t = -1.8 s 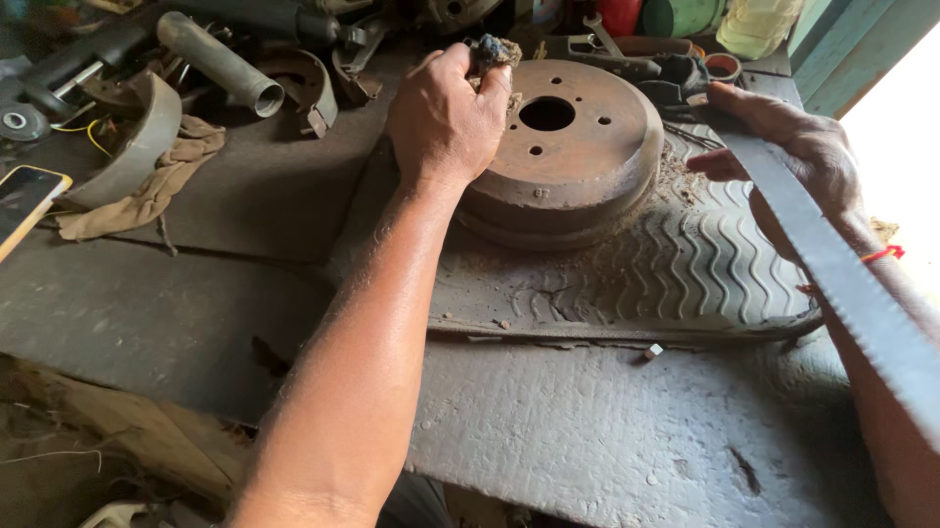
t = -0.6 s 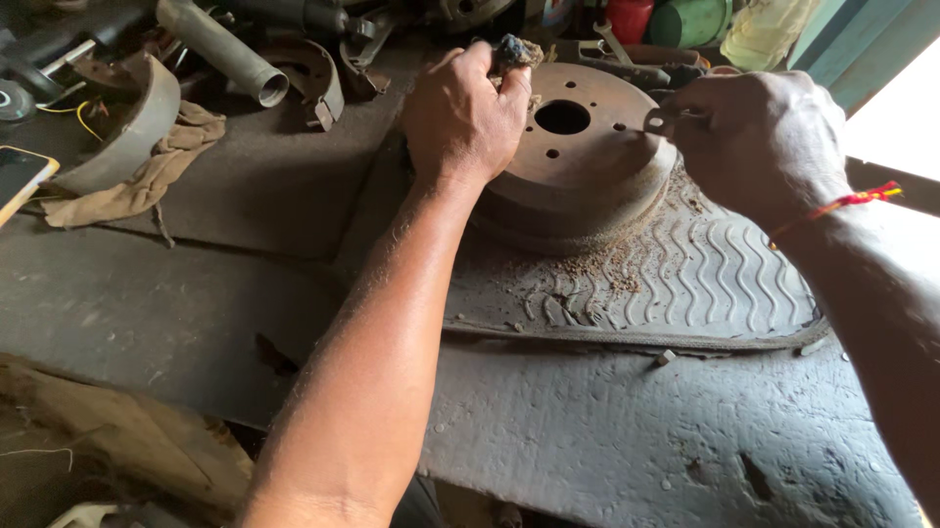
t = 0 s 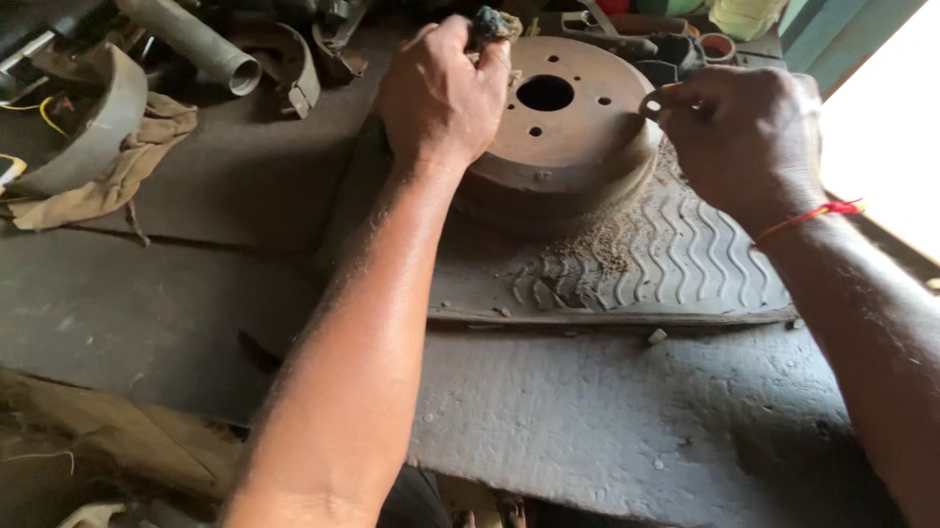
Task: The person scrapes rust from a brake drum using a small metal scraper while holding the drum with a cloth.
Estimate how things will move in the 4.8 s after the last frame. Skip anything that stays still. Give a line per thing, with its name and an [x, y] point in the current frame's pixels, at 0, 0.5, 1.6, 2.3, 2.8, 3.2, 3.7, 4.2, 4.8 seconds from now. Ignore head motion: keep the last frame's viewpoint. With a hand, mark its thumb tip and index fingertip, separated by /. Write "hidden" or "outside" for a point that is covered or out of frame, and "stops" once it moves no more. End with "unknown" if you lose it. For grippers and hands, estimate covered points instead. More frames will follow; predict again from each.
metal hacksaw blade scraper: [852, 217] [845, 208] [813, 218] [803, 202] [665, 113] [695, 117] [835, 204] [824, 228] [839, 204]
right hand: [663, 95]/[663, 87] [662, 94]/[653, 88] [620, 106]/[615, 116] [594, 109]/[591, 106] [677, 119]/[670, 132] [686, 122]/[686, 100] [659, 122]/[646, 105] [647, 137]/[616, 144] [659, 102]/[657, 113]

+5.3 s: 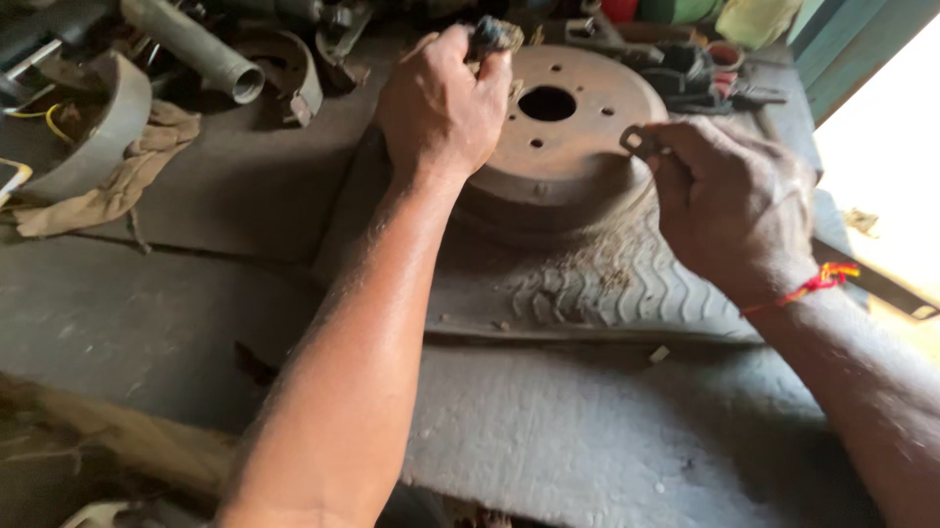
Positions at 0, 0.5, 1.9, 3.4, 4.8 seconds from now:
metal hacksaw blade scraper: [827, 257] [820, 224] [580, 157] [590, 155] [566, 139]
right hand: [662, 155]/[656, 147] [626, 138]/[609, 133] [617, 148]/[615, 144] [614, 147]/[622, 144] [595, 129]/[592, 124]

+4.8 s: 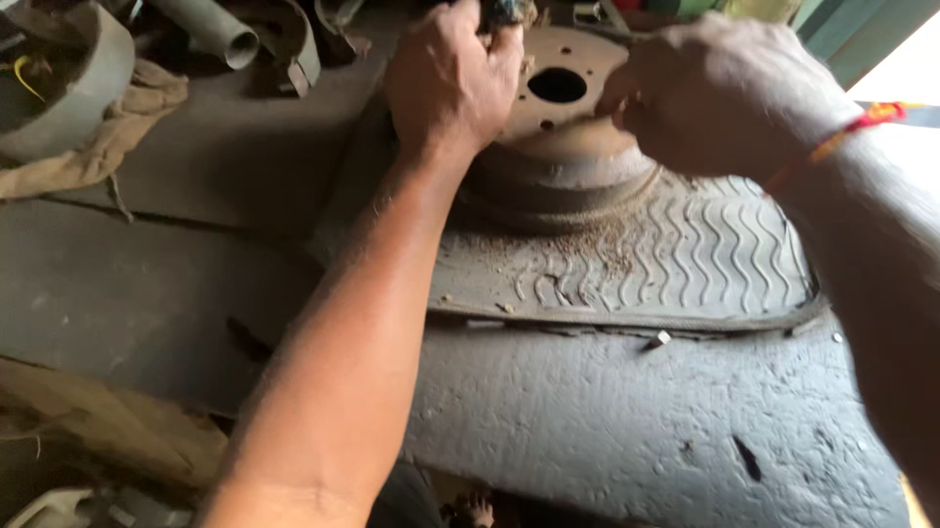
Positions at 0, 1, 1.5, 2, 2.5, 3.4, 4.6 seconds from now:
rusty brake drum: [560, 125] [539, 120] [497, 112] [525, 141] [530, 140] [548, 137] [566, 133]
metal hacksaw blade scraper: [590, 117] [536, 145] [820, 95] [767, 86] [488, 114] [518, 104] [895, 100]
dirty crumpled rag: [508, 15] [492, 26] [457, 25] [446, 38] stops
left hand: [516, 16]/[490, 31] outside/[451, 28] outside/[436, 7] outside/[421, 1] outside/[423, 23] outside/[421, 10] outside/[423, 12]
right hand: [623, 107]/[619, 102] [566, 141]/[552, 138] [561, 116]/[542, 113] [528, 104]/[526, 101] [479, 75]/[474, 64] [541, 99]/[547, 97] [617, 113]/[610, 107]

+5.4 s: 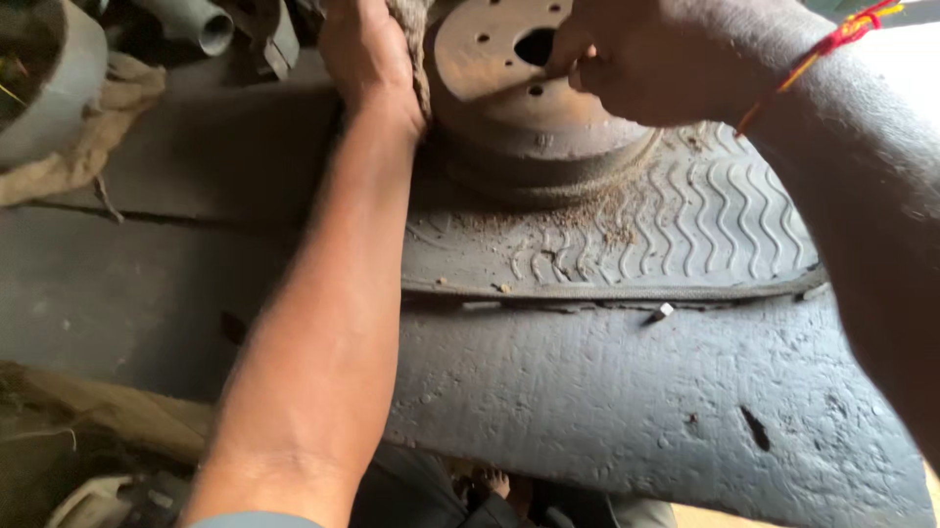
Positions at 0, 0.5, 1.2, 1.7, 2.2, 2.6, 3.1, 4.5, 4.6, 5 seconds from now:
rusty brake drum: [543, 91] [532, 98] [543, 91] [541, 83] [553, 86] [551, 82] [546, 87] [661, 89] stops
metal hacksaw blade scraper: [911, 18] hidden hidden [864, 137] [830, 132] [813, 115] [790, 103] [847, 200] [852, 204] [841, 193]
dirty crumpled rag: [414, 29] [406, 50] [413, 32] [431, 6] [436, 9] [441, 6] [442, 9] [659, 21] [681, 59] [583, 175]
left hand: outside outside outside outside outside outside outside [644, 21]/[641, 13] [656, 52]/[658, 47] [569, 139]/[595, 154]
right hand: [582, 80]/[574, 63] [625, 75]/[604, 62] [647, 78]/[639, 75] [659, 69]/[661, 44] [649, 55]/[657, 43] [638, 44]/[654, 41] [610, 69]/[623, 58] [708, 75]/[712, 69] [706, 73]/[708, 68] [702, 70]/[704, 64]

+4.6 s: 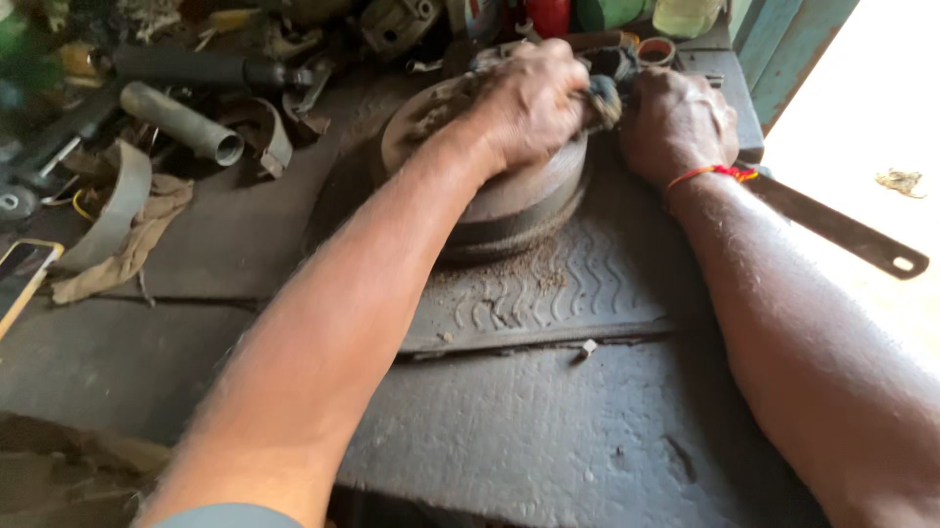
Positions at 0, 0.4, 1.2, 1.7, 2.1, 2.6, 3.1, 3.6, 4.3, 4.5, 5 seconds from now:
rusty brake drum: [496, 176] [496, 176] [503, 177] [472, 207] [446, 195] [448, 195] [451, 182] [459, 176] [456, 182] [450, 180] [445, 177]
metal hacksaw blade scraper: [801, 208] [789, 198] [793, 207] [855, 229] [725, 90] [707, 61] [694, 87] [709, 82] [701, 78] [685, 70] [718, 99]
dirty crumpled rag: [596, 101] [492, 229] [529, 136] [467, 173] [428, 107] [454, 135] [457, 123] [464, 114] [458, 128] [453, 110] [357, 136]
left hand: [570, 100]/[574, 94] [474, 200]/[498, 210] [555, 137]/[511, 104] [461, 174]/[454, 143] [422, 112]/[406, 95] [448, 158]/[447, 117] [436, 134]/[456, 91] [443, 118]/[449, 71] [454, 121]/[459, 87] [435, 87]/[439, 77] [335, 138]/[334, 130]
right hand: [629, 106]/[633, 100] [623, 105]/[628, 98] [626, 104]/[627, 98] [612, 118]/[613, 99] [568, 142]/[559, 127] [561, 146]/[559, 144] [560, 146]/[556, 139] [564, 147]/[566, 143] [549, 136]/[549, 139] [549, 138]/[556, 142] [574, 138]/[575, 138]

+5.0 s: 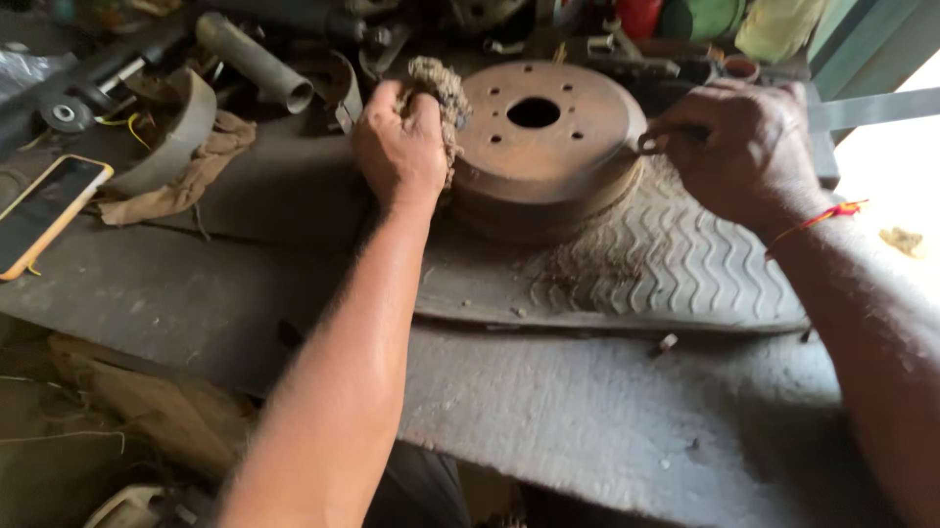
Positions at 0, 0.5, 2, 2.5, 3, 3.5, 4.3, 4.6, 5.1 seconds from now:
metal hacksaw blade scraper: [830, 116] [676, 155] [644, 165] [650, 160] [650, 158] [645, 161] [632, 163] [628, 167] [635, 158]
right hand: [665, 134]/[665, 135] [673, 155]/[692, 148] [664, 186]/[659, 170] [668, 177]/[663, 164] [671, 174]/[669, 158] [662, 181]/[655, 164] [642, 186]/[636, 175] [649, 184]/[640, 168] [649, 178]/[645, 158]

